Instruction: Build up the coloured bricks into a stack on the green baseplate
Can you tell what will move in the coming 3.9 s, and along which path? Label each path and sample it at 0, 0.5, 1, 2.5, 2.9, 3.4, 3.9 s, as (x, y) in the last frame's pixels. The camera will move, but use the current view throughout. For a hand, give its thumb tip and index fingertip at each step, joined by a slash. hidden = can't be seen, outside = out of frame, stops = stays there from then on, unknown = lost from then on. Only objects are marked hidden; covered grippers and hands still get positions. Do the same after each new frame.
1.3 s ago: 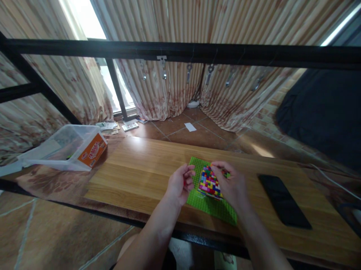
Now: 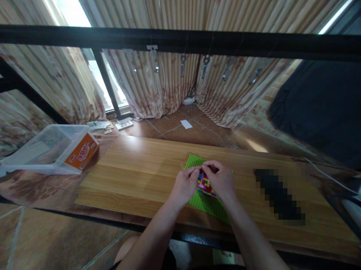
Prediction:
left hand: (201, 171)/(206, 172) (189, 162)/(197, 167) (180, 155)/(199, 158) (208, 183)/(202, 165) stops
right hand: (204, 165)/(203, 166) (212, 162)/(209, 159) (188, 181)/(185, 181) (212, 174)/(209, 178) (217, 172)/(216, 173) (210, 171)/(212, 167) (257, 163)/(251, 160)

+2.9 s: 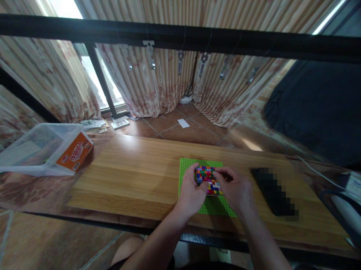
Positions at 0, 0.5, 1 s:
right hand: (214, 172)/(214, 173) (208, 170)/(210, 167) (253, 162)/(248, 160)

